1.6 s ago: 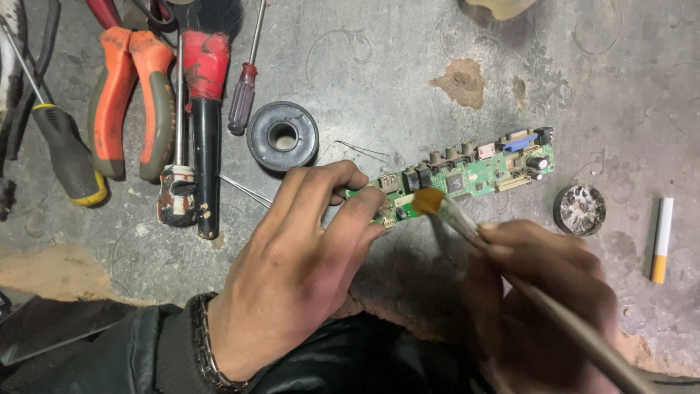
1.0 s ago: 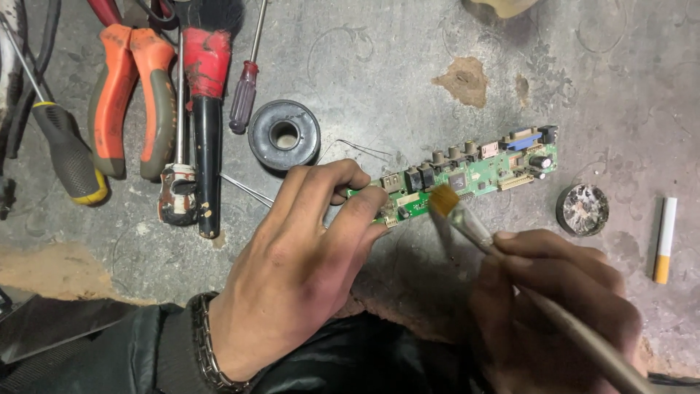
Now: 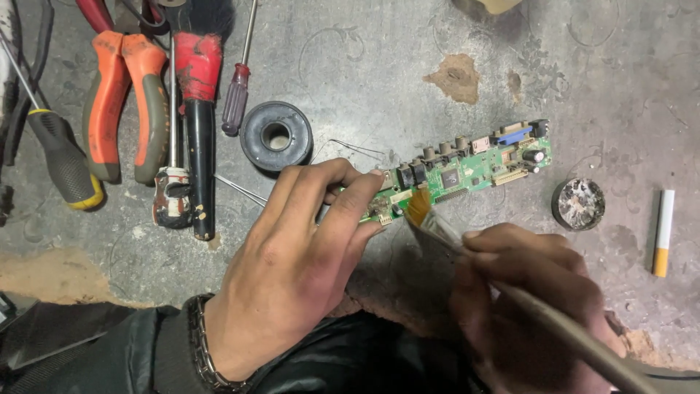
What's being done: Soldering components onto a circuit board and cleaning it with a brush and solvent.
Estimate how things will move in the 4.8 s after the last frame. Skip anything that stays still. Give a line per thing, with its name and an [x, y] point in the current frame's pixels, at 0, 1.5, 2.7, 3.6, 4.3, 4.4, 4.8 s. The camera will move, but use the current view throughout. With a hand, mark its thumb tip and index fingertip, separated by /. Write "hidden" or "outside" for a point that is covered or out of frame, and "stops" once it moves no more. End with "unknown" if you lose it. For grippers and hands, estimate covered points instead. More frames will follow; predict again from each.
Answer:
long-handled flat paintbrush: [529, 302] [527, 311] [530, 312] [542, 300] [519, 315] [519, 316] [550, 306]
right hand: [461, 268]/[494, 262] [455, 276]/[475, 264] [455, 282]/[490, 273] [479, 258]/[513, 257] [453, 254]/[478, 264] [458, 277]/[494, 276] [476, 261]/[513, 263]

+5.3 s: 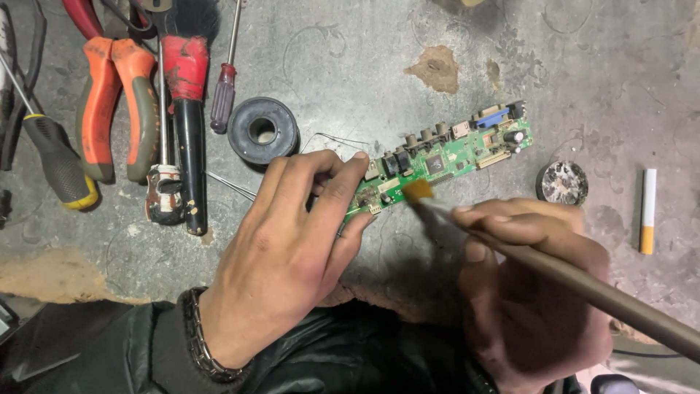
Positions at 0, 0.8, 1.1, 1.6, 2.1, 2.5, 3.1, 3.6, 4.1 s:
long-handled flat paintbrush: [552, 267] [608, 225] [569, 267] [560, 286] [570, 279] [572, 261] [560, 273] [574, 268] [562, 274]
left hand: [369, 210]/[362, 159] [381, 221]/[366, 159] [379, 223]/[365, 158] [375, 220]/[364, 164] stops
right hand: [479, 248]/[505, 229] [566, 211]/[612, 206] [485, 242]/[512, 226] [484, 281]/[500, 256] [491, 262]/[524, 243] [501, 239]/[544, 230] [467, 237]/[506, 237] [478, 246]/[522, 223] [462, 255]/[516, 236]

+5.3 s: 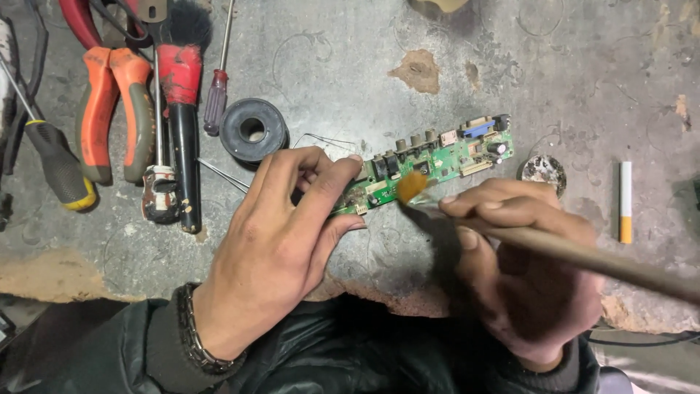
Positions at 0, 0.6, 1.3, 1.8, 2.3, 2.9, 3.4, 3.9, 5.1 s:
long-handled flat paintbrush: [556, 246] [566, 233] [564, 238] [562, 253] [569, 253] [571, 221] [574, 178] [585, 176] [574, 194]
right hand: [461, 231]/[496, 216] [490, 210]/[524, 199] [484, 220]/[518, 198] [491, 223]/[540, 219] [498, 217]/[562, 232] [477, 196]/[531, 205] [479, 179]/[509, 169] [490, 168]/[529, 159] [469, 183]/[494, 179]

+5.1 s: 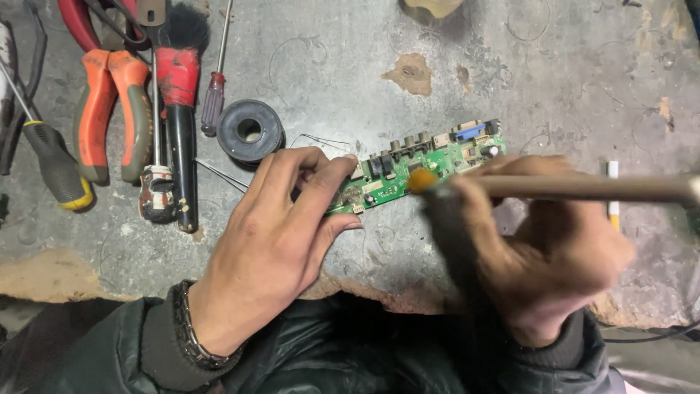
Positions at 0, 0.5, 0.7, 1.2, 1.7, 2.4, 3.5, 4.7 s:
long-handled flat paintbrush: [558, 187] [565, 202] [525, 230] [551, 214] [550, 209] [517, 235] [546, 219] [558, 234]
right hand: [459, 179]/[483, 174] [480, 169]/[514, 168] [443, 213]/[465, 201] [461, 201]/[486, 190] [449, 205]/[482, 183] [441, 224]/[433, 232] [452, 208]/[471, 192] [460, 202]/[483, 194]

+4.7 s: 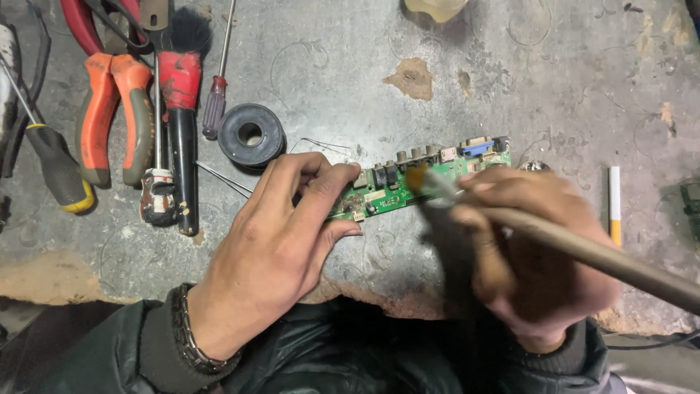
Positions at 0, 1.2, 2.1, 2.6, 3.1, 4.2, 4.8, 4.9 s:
long-handled flat paintbrush: [556, 239] [528, 233] [548, 215] [552, 213] [571, 188] [586, 208] [553, 224] [550, 234]
right hand: [458, 206]/[481, 198] [433, 224]/[457, 203] [479, 202]/[506, 192] [469, 200]/[496, 189] [504, 181]/[542, 171] [510, 175]/[573, 184] [458, 215]/[499, 201] [469, 215]/[504, 202]

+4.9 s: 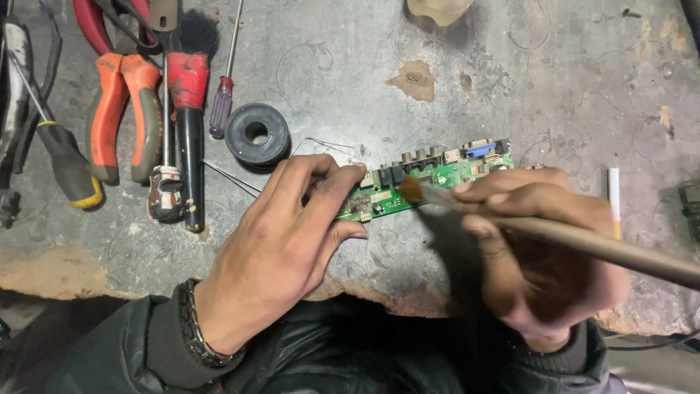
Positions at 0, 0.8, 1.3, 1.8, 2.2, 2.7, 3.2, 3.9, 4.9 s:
long-handled flat paintbrush: [552, 232] [549, 224] [506, 205] [505, 221] [594, 212] [514, 223] [542, 187] [505, 175] [595, 174]
green circuit board: [420, 183] [415, 184] [414, 181] [419, 185] [419, 184] [422, 185] [421, 177] [426, 179] [442, 202]
left hand: [368, 224]/[359, 168] [347, 222]/[343, 150] [352, 225]/[343, 156] [357, 230]/[348, 167] [360, 230]/[347, 169] [355, 229]/[346, 171] [367, 247]/[355, 195] [382, 260]/[368, 206] outside
right hand: [472, 213]/[507, 201] [477, 221]/[508, 205] [442, 207]/[470, 195] [437, 214]/[468, 202] [510, 199]/[566, 186] [451, 231]/[466, 213] [484, 190]/[511, 166] [463, 194]/[472, 169] [543, 175]/[578, 149]

